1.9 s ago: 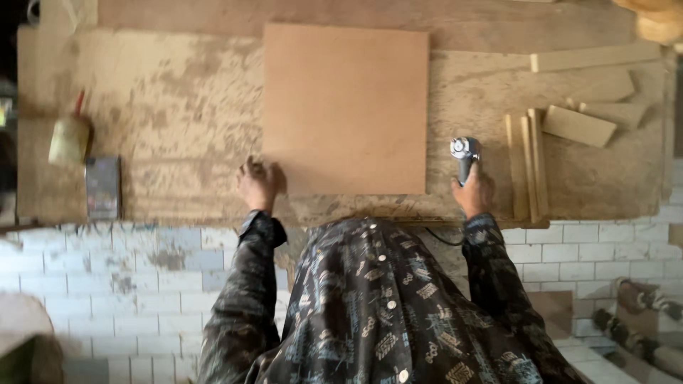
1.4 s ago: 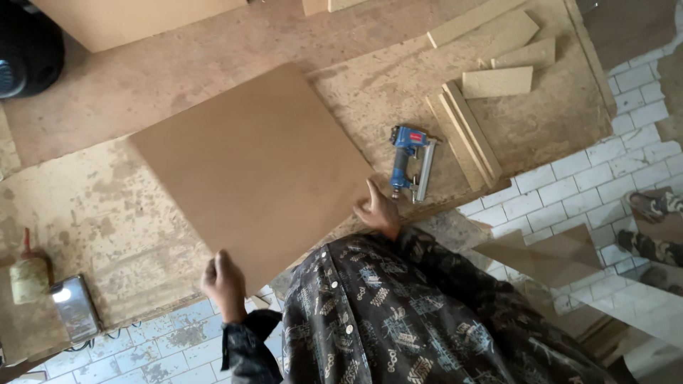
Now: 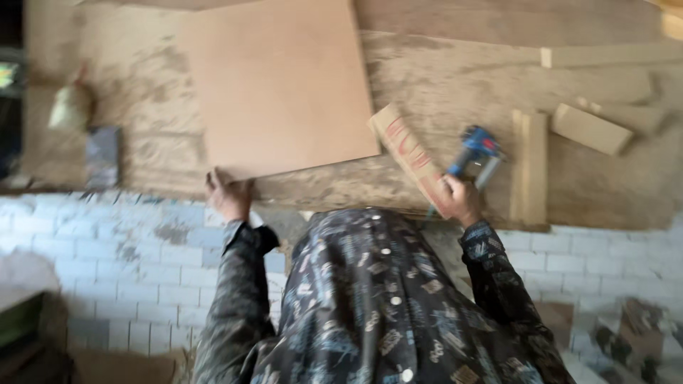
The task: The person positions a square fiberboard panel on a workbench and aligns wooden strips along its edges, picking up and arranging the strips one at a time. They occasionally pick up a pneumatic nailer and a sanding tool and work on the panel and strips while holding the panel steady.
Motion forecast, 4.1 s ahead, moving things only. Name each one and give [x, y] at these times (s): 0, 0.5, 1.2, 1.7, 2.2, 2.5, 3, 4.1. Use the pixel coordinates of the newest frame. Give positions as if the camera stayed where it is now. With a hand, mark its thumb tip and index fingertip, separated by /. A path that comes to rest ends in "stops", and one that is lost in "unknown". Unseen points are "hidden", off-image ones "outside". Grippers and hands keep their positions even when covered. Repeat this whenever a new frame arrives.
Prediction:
square fiberboard panel: [283, 85] [293, 67] [300, 109] [300, 106] [299, 102] [299, 104] [300, 101] [303, 99]
blue pneumatic nailer: [475, 158] [475, 158] [475, 158] [475, 158] [475, 158] [475, 158] [475, 158] [419, 169]
wooden strip with red print: [411, 158] [309, 172] [309, 178] [309, 181] [306, 181] [307, 181] hidden hidden
left hand: [254, 177]/[211, 165] [248, 150]/[215, 128] [252, 197]/[234, 176] [255, 189]/[234, 169] [253, 186]/[234, 169] [252, 184]/[231, 169] [251, 183]/[231, 169] [312, 199]/[300, 173]
right hand: [440, 182]/[443, 183] [352, 150]/[359, 136] [356, 197]/[375, 168] [361, 182]/[377, 160] [360, 181]/[376, 161] [360, 184]/[377, 162] [361, 179]/[377, 162] [409, 180]/[418, 170]

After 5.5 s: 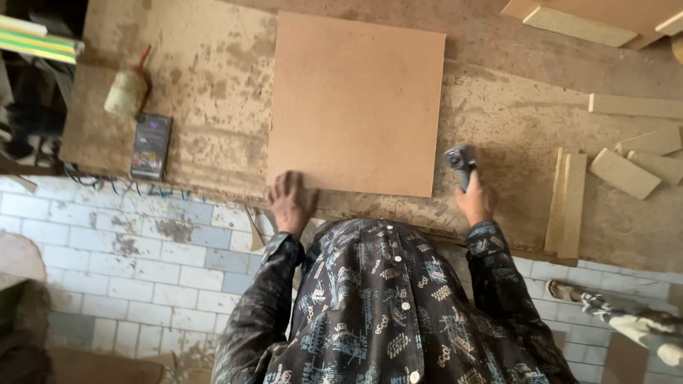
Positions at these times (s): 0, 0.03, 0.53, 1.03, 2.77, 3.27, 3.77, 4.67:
square fiberboard panel: [356, 105] [355, 105] [346, 107] [407, 108] [549, 17] [549, 17] hidden hidden
square fiberboard panel: hidden hidden outside outside hidden hidden [311, 65] [345, 111]
blue pneumatic nailer: [462, 166] [467, 166] [485, 175] stops
plain wooden strip: [573, 206] [573, 206] [573, 206] [573, 206] [560, 196] [544, 192] [368, 191] [355, 198]
left hand: [318, 189]/[300, 173] [310, 185]/[289, 171] [263, 150]/[263, 144] [354, 149]/[353, 147] unknown
right hand: [456, 185]/[470, 168] [460, 184]/[477, 165] [377, 183]/[358, 191] [465, 150]/[459, 148] [535, 223]/[563, 225] [536, 218]/[537, 216] [390, 207]/[395, 198] [413, 165]/[425, 152]

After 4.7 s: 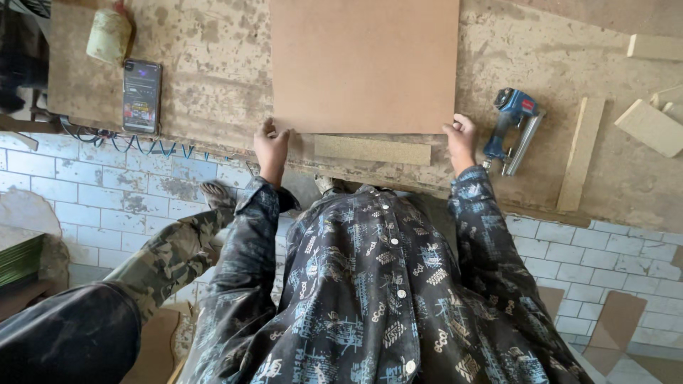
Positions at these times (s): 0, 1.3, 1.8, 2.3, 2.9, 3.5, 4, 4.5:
square fiberboard panel: [364, 51] [381, 63] [381, 63] [381, 63] [381, 63] [351, 66] [372, 31] [393, 41]
blue pneumatic nailer: [512, 126] [512, 126] [491, 142] [386, 155] [428, 152] [515, 140] stops
plain wooden strip: [581, 155] [581, 155] [581, 155] [581, 155] [581, 155] [581, 155] [585, 143] [454, 142]
left hand: [289, 127]/[273, 112] [319, 149]/[287, 127] [360, 176]/[354, 144] [353, 178]/[346, 146] [340, 167]/[326, 136] [305, 128]/[304, 145] [409, 132]/[408, 140] [374, 146]/[374, 143]
right hand: [438, 114]/[451, 98] [451, 145]/[479, 135] [472, 149]/[486, 141] [384, 176]/[390, 176] [423, 169]/[433, 154] [416, 162]/[446, 129] [573, 169]/[613, 164] [497, 161]/[499, 156]

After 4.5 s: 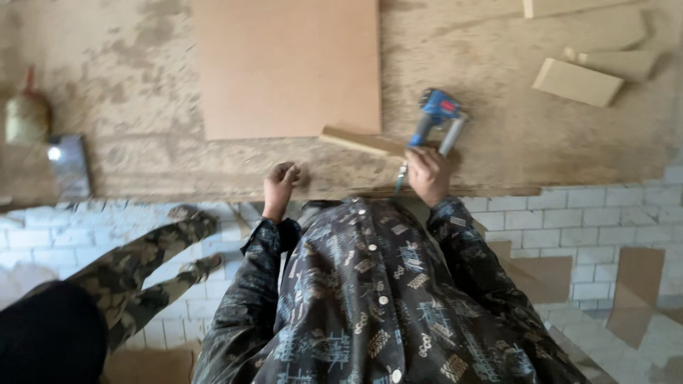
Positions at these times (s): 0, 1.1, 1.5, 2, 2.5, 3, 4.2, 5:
square fiberboard panel: [290, 53] [290, 53] [289, 70] [288, 94] [281, 100] [281, 101] [271, 90] [271, 90]
blue pneumatic nailer: [438, 121] [438, 121] [438, 121] [438, 121] [438, 121] [438, 121] [439, 121] [342, 168]
plain wooden strip: [368, 143] [296, 162] [297, 166] [299, 172] [293, 175] hidden hidden hidden
left hand: [296, 163]/[297, 160] [242, 177]/[237, 159] [220, 148]/[194, 125] [240, 182]/[216, 165] [244, 191]/[214, 175] [247, 188]/[220, 180] [290, 188]/[279, 168] [287, 179]/[283, 169]
right hand: [410, 153]/[409, 148] [339, 168]/[345, 151] [350, 135]/[366, 111] [359, 169]/[365, 142] [353, 170]/[360, 149] [357, 167]/[363, 148] [410, 141]/[441, 117] [340, 185]/[349, 175]

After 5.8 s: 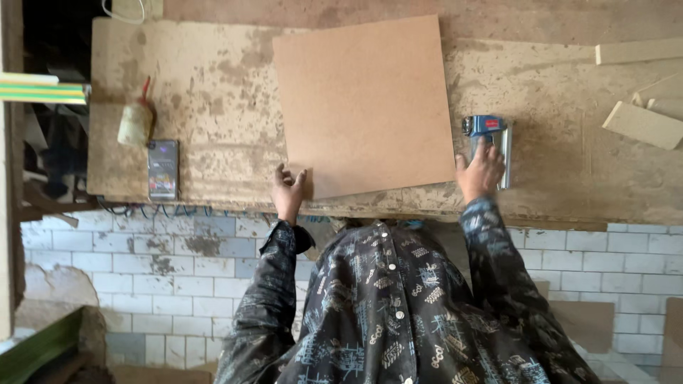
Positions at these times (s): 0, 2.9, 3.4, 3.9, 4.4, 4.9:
square fiberboard panel: [365, 107] hidden [374, 96] stops
blue pneumatic nailer: [488, 144] hidden [503, 142] stops
bundle of wooden strips: hidden [534, 213] [646, 249] [623, 133] stops
plain wooden strip: hidden hidden hidden [564, 138] [574, 137] [489, 105]
right hand: [457, 158]/[480, 138] [521, 223]/[516, 230] [594, 272]/[604, 272] [575, 186]/[617, 164] [549, 179]/[592, 169] [497, 162]/[471, 153]

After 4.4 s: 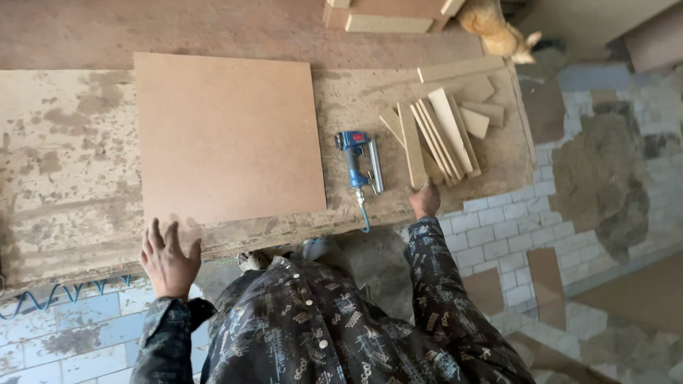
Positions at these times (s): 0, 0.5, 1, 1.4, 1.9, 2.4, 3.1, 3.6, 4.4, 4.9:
square fiberboard panel: [229, 139] [232, 134] [224, 99] [225, 100] [228, 127] [226, 130] [226, 136] [226, 130] stops
blue pneumatic nailer: [359, 159] [359, 159] [359, 159] [359, 159] [359, 159] [359, 159] [359, 159] [358, 152] [265, 197] [281, 194]
plain wooden strip: [411, 145] [337, 130] [270, 190] [251, 196] [251, 204] hidden hidden hidden hidden hidden
left hand: [200, 241]/[176, 222] [256, 216]/[243, 190] [198, 168]/[179, 149] [156, 180]/[137, 167] [174, 206]/[154, 195] [192, 215]/[165, 202] [191, 217]/[162, 205] [242, 224]/[226, 202] stops
right hand: [403, 182]/[430, 168] [355, 176]/[335, 172] [316, 205]/[306, 178] [300, 188]/[306, 168] [306, 200]/[316, 173] [303, 193]/[315, 177] [302, 194]/[318, 177] [349, 169]/[367, 150] [273, 213]/[275, 205] [288, 209]/[289, 203]

